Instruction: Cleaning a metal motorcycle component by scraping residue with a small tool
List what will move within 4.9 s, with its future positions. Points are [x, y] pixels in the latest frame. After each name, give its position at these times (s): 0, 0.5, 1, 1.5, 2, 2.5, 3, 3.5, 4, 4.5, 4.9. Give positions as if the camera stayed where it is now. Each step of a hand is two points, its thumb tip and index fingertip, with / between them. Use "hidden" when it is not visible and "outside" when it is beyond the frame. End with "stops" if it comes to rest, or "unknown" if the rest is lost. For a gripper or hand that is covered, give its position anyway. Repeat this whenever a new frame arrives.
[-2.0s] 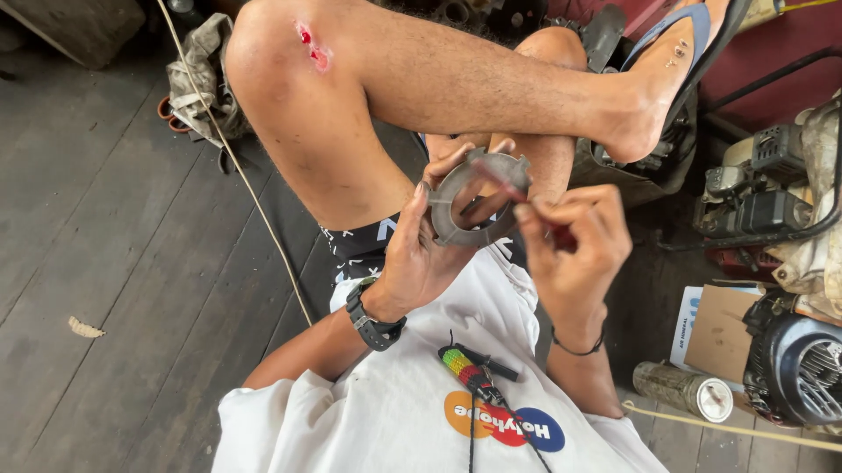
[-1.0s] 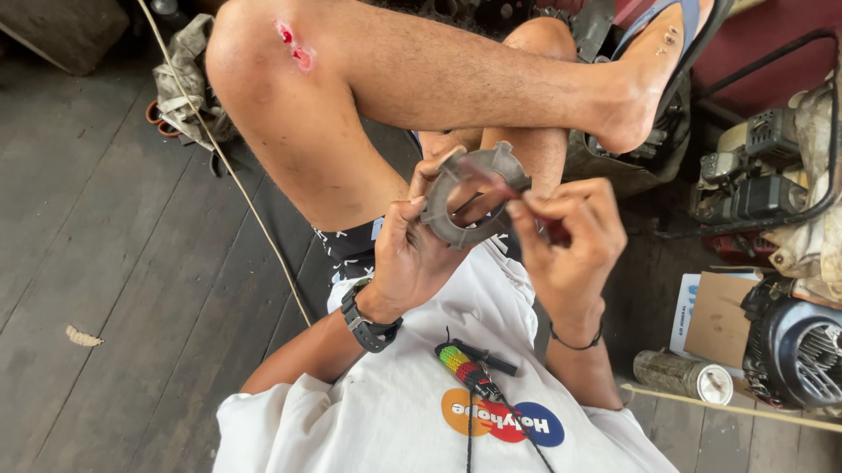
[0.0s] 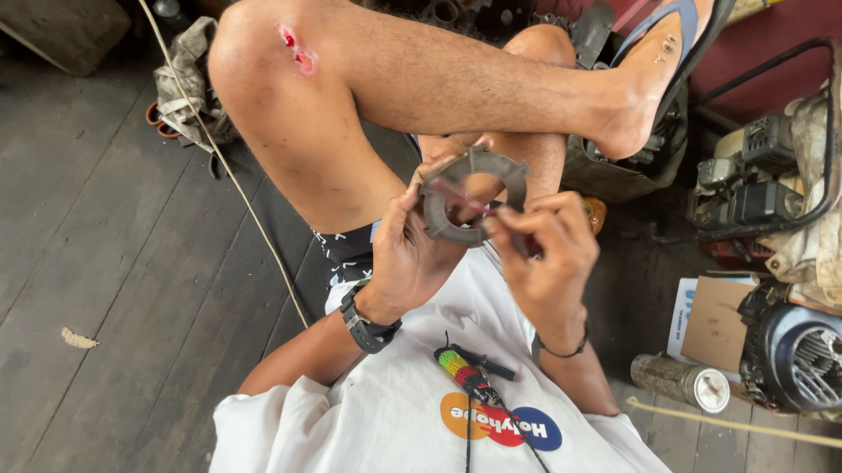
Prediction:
red toothbrush: [489, 213] [507, 200] [499, 200] [483, 215] [485, 218] [514, 200] [510, 205] [493, 215] [524, 195] [490, 214] [516, 196]
left hand: [409, 193]/[441, 171] [411, 181]/[450, 148] [401, 179]/[448, 150] [408, 196]/[441, 143] [411, 212]/[452, 182] [416, 191]/[455, 144] [409, 194]/[451, 139] [399, 197]/[459, 168] [411, 200]/[461, 159] [410, 206]/[452, 189] [406, 193]/[457, 155]
right hand: [487, 218]/[503, 219] [502, 200]/[514, 203] [495, 202]/[509, 199] [477, 219]/[491, 214] [482, 223]/[494, 218] [508, 206]/[520, 206] [506, 209]/[518, 206] [493, 218]/[505, 215] [521, 198]/[533, 199] [486, 217]/[500, 216] [511, 203]/[526, 203]

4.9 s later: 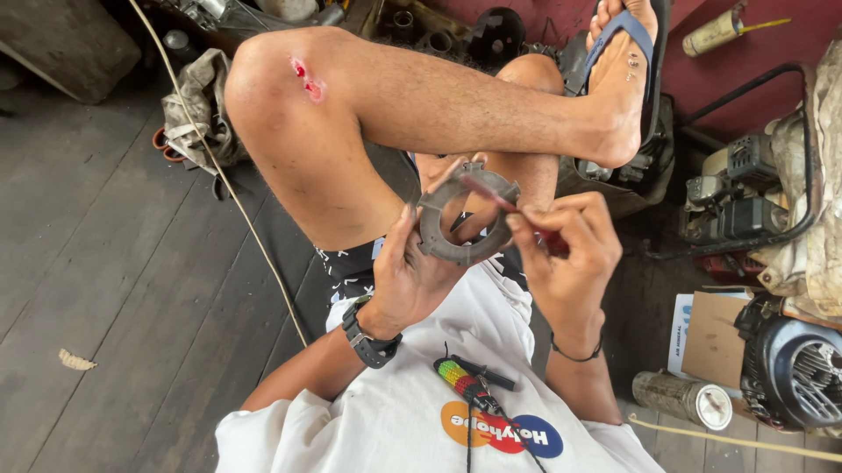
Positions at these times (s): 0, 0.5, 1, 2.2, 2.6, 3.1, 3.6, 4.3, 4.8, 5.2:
red toothbrush: [513, 209] [481, 233] [494, 227] [480, 241] [509, 216] [476, 229] [470, 272] stops
left hand: [408, 208]/[456, 171] [402, 202]/[447, 166] [408, 209]/[454, 175] [411, 211]/[451, 167] [411, 215]/[450, 168] [445, 216]/[453, 164] stops
right hand: [509, 216]/[522, 216] [480, 234]/[492, 233] [496, 231]/[507, 229] [483, 245]/[492, 238] [510, 226]/[526, 226] [492, 240]/[495, 220] [626, 43]/[637, 47] [619, 55]/[632, 48] [619, 62]/[628, 56] [620, 62]/[625, 55]

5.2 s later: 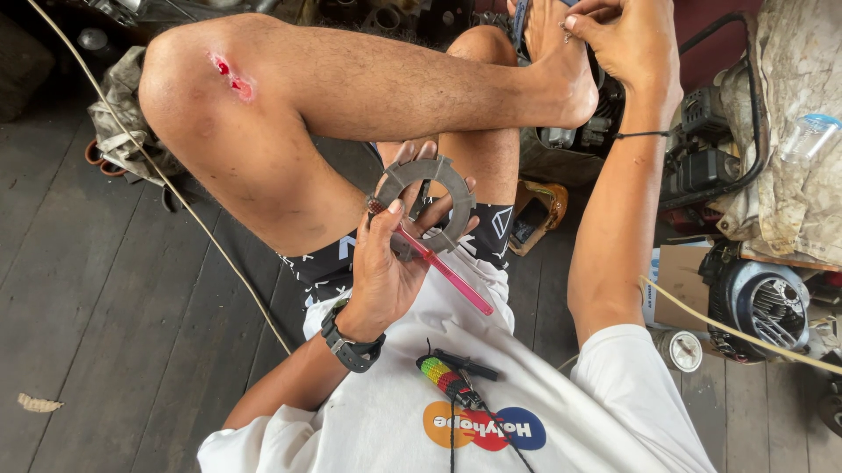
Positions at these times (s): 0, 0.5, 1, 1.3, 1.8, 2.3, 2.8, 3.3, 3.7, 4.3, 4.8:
right hand: [574, 23]/[578, 14] [571, 50]/[579, 28] [577, 41]/[578, 27] [579, 38]/[579, 25] [571, 38]/[573, 26] [571, 25]/[580, 14] [574, 27]/[579, 15] [572, 43]/[572, 24] [575, 35]/[577, 22] [574, 39]/[572, 23] [583, 23]/[583, 14]

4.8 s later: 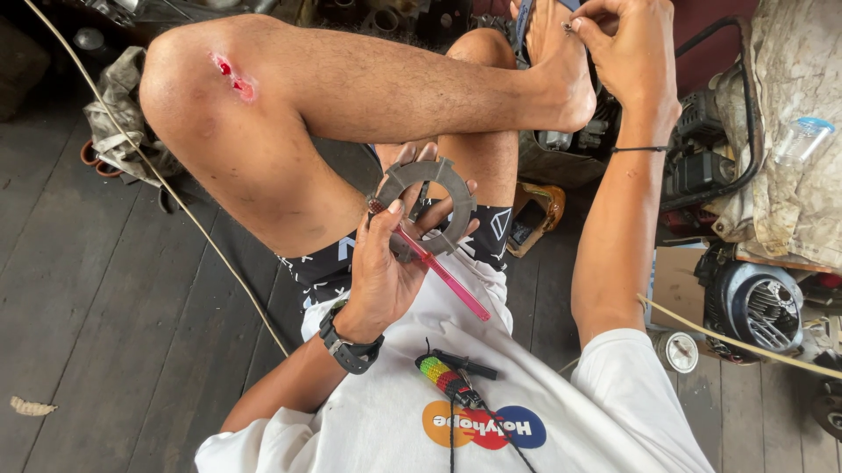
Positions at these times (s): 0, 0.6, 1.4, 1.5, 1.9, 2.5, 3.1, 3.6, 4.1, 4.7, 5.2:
grey metal clutch plate ring: [424, 209] [424, 207] [423, 205] [422, 205] [423, 205] [421, 206] [423, 205] [423, 206] [423, 205] [424, 180] [425, 184]
red toothbrush: [429, 261] [430, 259] [428, 258] [427, 258] [428, 259] [426, 260] [427, 259] [427, 259] [427, 258] [435, 234] [474, 202]
left hand: [398, 207]/[415, 155] [400, 205]/[416, 156] [397, 203]/[412, 150] [397, 204]/[413, 153] [396, 205]/[414, 157] [394, 203]/[414, 156] [394, 203]/[415, 156] [395, 203]/[413, 155] [395, 202]/[413, 152] [405, 162]/[416, 129] [367, 166]/[416, 130]
right hand: [580, 25]/[580, 16] [586, 35]/[588, 21] [571, 34]/[578, 34] [574, 36]/[577, 35] [578, 14]/[600, 11] [574, 24]/[604, 11] [566, 34]/[577, 24] [573, 28]/[595, 11] [595, 26]/[610, 14] [448, 254]/[454, 222] [489, 225]/[474, 188]

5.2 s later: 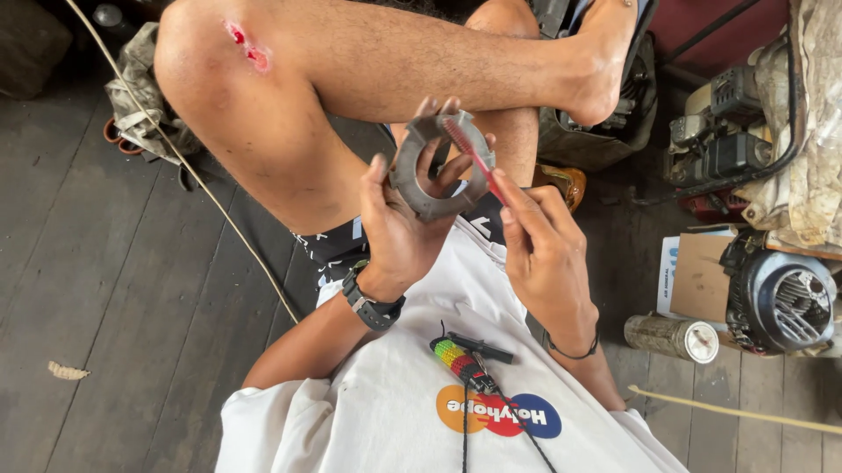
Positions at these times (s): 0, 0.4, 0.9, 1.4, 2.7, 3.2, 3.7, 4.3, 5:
grey metal clutch plate ring: [442, 166] [456, 173] [451, 178] [452, 181] [453, 182] [452, 182] [448, 179] [458, 181] [469, 192]
red toothbrush: [492, 184] [493, 187] [501, 182] [497, 184] [496, 191] [493, 187] [495, 184] [480, 208] [487, 211]
left hand: [382, 146]/[434, 108] [402, 158]/[455, 106] [377, 155]/[450, 129] [383, 158]/[457, 135] [383, 158]/[454, 128] [383, 150]/[450, 134] [376, 147]/[448, 123] [388, 168]/[451, 149] [410, 170]/[467, 134]
right hand: [507, 208]/[492, 170] [506, 216]/[491, 183] [514, 205]/[501, 175] [513, 207]/[501, 176] [509, 217]/[496, 185] [509, 214]/[495, 182] [508, 209]/[495, 179] [494, 233]/[479, 204] [500, 237]/[492, 210]

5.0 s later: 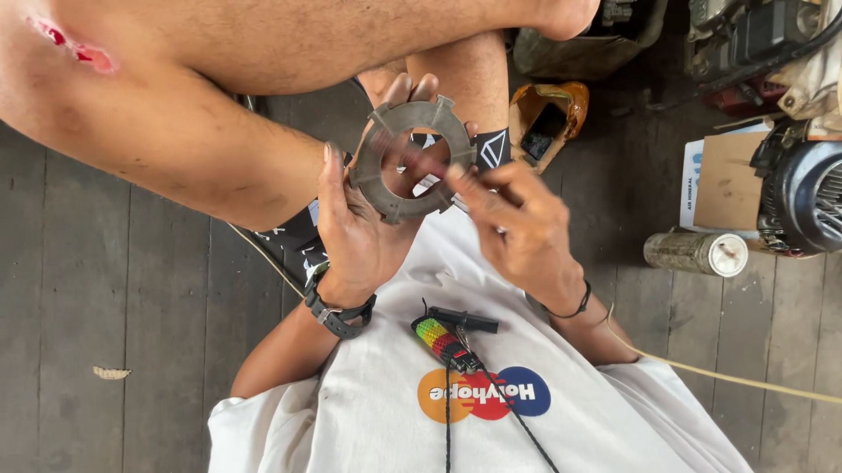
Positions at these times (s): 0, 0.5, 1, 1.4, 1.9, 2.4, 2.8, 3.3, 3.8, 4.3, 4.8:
grey metal clutch plate ring: [413, 158] [395, 163] [370, 171] [389, 171] [403, 173] [407, 180] [404, 184] [414, 186] stops
red toothbrush: [447, 172] [561, 116] [533, 139] [674, 135] [490, 195] [428, 213] [443, 181] [433, 203] [423, 216] stops
left hand: [330, 147]/[401, 84] [309, 160]/[378, 90] [284, 168]/[343, 102] [306, 172]/[360, 103] [334, 180]/[379, 100] [342, 191]/[384, 110] [334, 192]/[380, 111] [340, 188]/[393, 118] [338, 185]/[398, 119] [351, 180]/[410, 111] [342, 178]/[402, 109]
right hand: [471, 198]/[449, 171] [556, 126]/[555, 125] [530, 154]/[531, 147] [658, 144]/[649, 131] [508, 225]/[502, 192] [462, 234]/[437, 214] [474, 209]/[459, 186] [470, 226]/[449, 206] [460, 237]/[440, 216] [455, 242]/[435, 224] [456, 241]/[431, 222]

